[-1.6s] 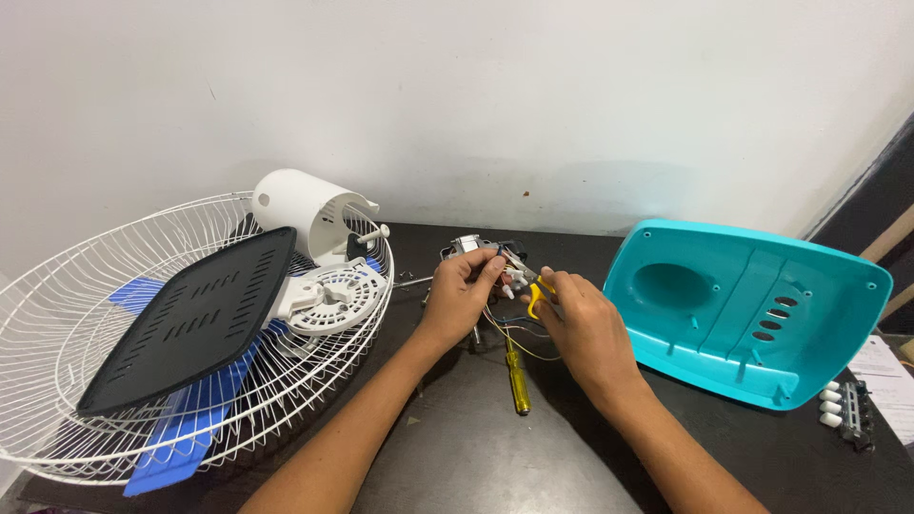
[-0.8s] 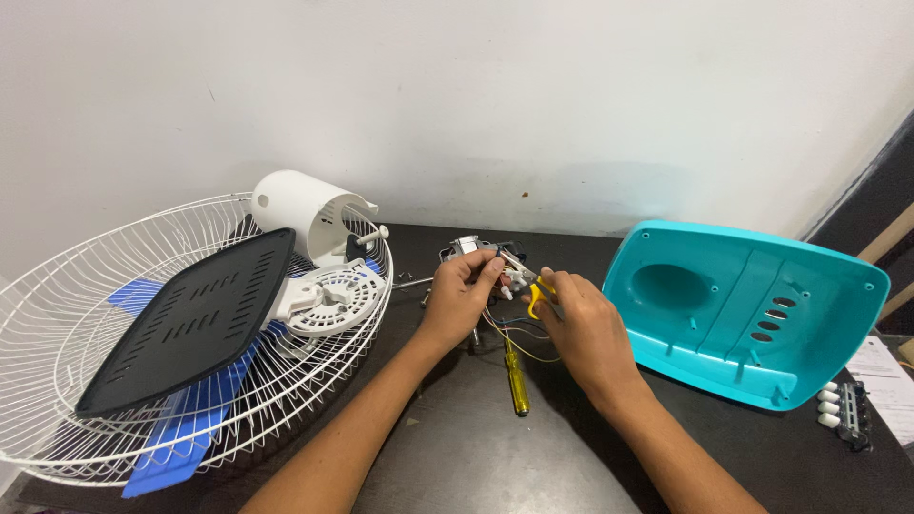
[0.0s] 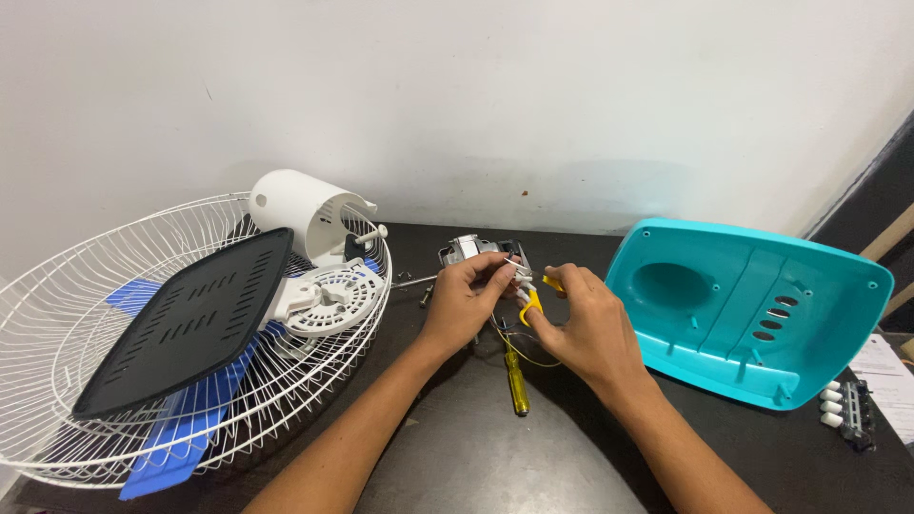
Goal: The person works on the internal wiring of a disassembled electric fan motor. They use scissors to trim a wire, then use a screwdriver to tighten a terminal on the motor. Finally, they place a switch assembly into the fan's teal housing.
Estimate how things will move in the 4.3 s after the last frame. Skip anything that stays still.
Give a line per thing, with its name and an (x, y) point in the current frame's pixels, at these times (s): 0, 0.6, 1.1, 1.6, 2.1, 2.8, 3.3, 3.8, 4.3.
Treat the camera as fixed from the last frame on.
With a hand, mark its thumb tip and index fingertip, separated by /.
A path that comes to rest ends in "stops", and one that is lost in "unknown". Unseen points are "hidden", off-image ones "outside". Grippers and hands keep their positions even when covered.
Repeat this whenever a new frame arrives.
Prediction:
left hand: (511, 271)/(519, 264) (504, 266)/(502, 252) (508, 269)/(503, 261) (512, 271)/(509, 263) (515, 280)/(509, 276) stops

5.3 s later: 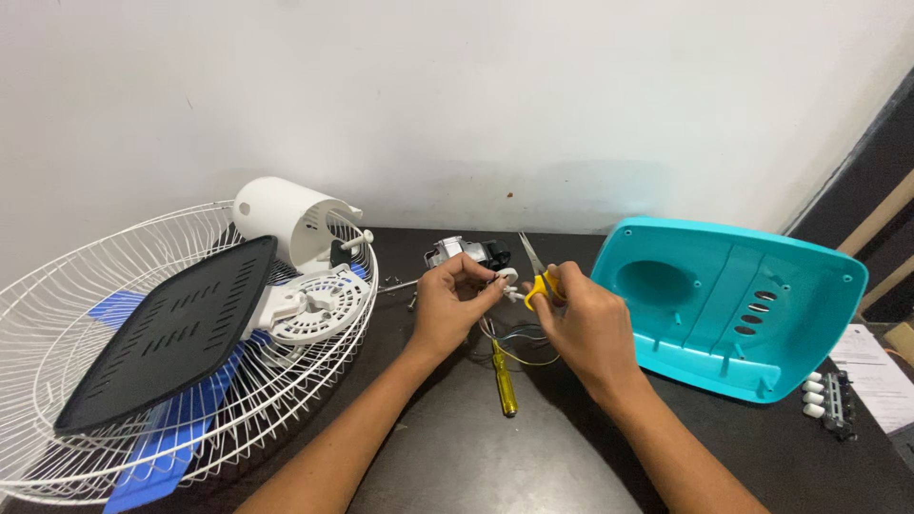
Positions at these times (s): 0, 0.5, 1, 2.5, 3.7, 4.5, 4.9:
yellow-handled scissors: (540, 277) (541, 276) (529, 286) (524, 290) stops
left hand: (502, 285)/(495, 281) (496, 274)/(489, 268) (490, 265)/(486, 256) (495, 270)/(485, 250) (491, 269)/(487, 249) stops
right hand: (531, 291)/(554, 280) (532, 292)/(552, 277) (525, 308)/(534, 276) (521, 312)/(531, 275) (525, 314)/(530, 278) (522, 313)/(527, 279) (516, 313)/(522, 280)

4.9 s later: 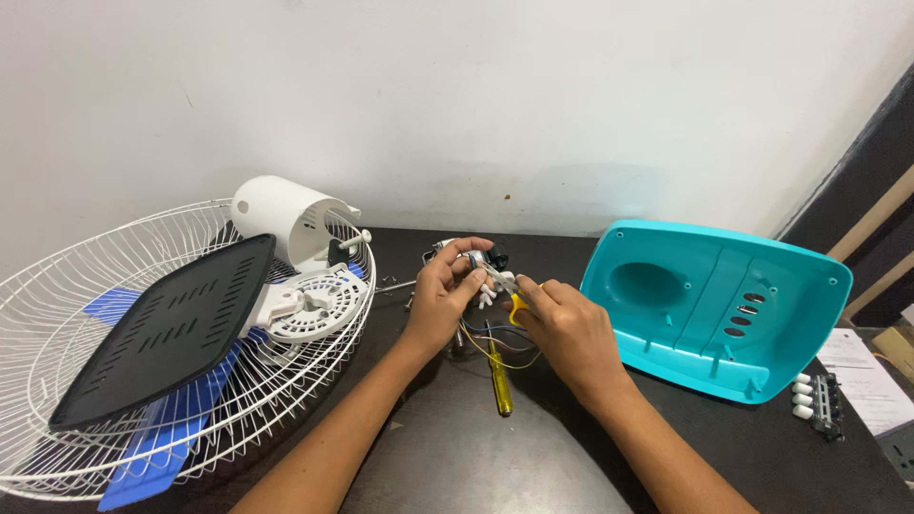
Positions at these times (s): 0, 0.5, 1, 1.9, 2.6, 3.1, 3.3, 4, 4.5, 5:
yellow-handled scissors: (516, 293) (516, 294) (520, 292) (507, 348) (475, 422) stops
motor wire bundle with white connectors: (487, 291) (485, 292) (487, 291) (488, 284) (489, 284) (497, 286) (504, 287) (512, 294) stops
left hand: (483, 271)/(491, 248) (483, 274)/(493, 249) (484, 273)/(493, 249) (476, 263)/(482, 248) (477, 262)/(481, 252) (487, 273)/(490, 262) (497, 278)/(499, 266) (509, 289)/(511, 263) stops
right hand: (513, 313)/(519, 279) (511, 310)/(521, 280) (516, 306)/(524, 279) (492, 377)/(508, 343) (481, 451)/(488, 418) (476, 373)/(482, 368) (523, 290)/(527, 274) (522, 297)/(522, 281) (519, 299)/(521, 291) (518, 300)/(523, 294)

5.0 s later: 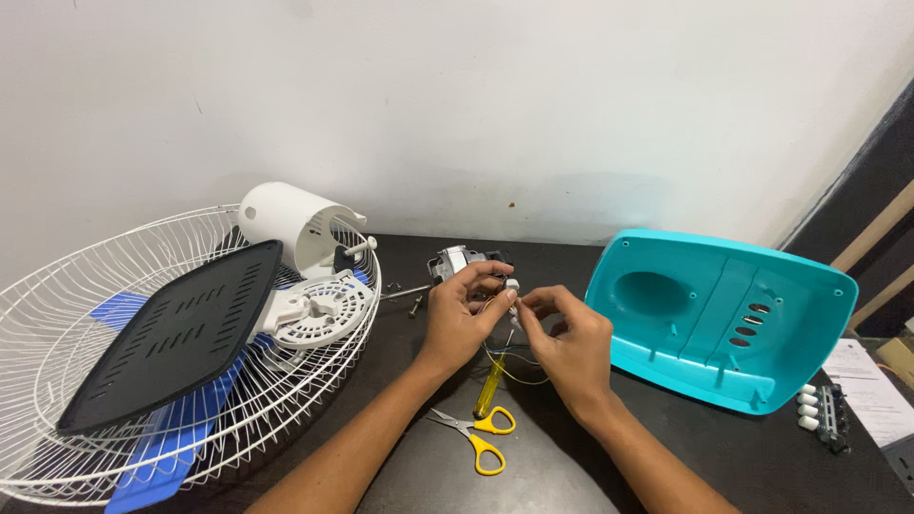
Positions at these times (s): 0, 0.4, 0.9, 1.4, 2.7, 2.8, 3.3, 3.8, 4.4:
left hand: (511, 293)/(510, 270) (512, 294)/(511, 271) (515, 298)/(514, 278) (507, 286)/(512, 274) (513, 295)/(516, 293) stops
right hand: (520, 307)/(526, 301) (519, 307)/(520, 289) (525, 306)/(531, 298) (512, 306)/(520, 283) stops

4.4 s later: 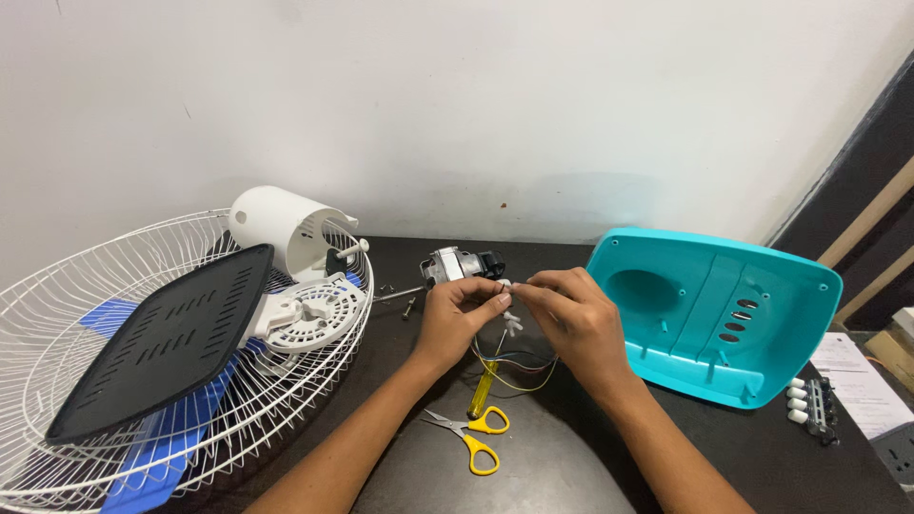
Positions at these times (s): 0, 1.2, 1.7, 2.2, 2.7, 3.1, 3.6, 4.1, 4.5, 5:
right hand: (526, 301)/(518, 284) (525, 299)/(527, 300) (518, 300)/(516, 280) (524, 303)/(526, 299) (544, 291)/(541, 309) (519, 304)/(521, 280) (525, 298)/(525, 315) (539, 304)/(541, 285) (515, 306)/(518, 290) (528, 293)/(528, 317)

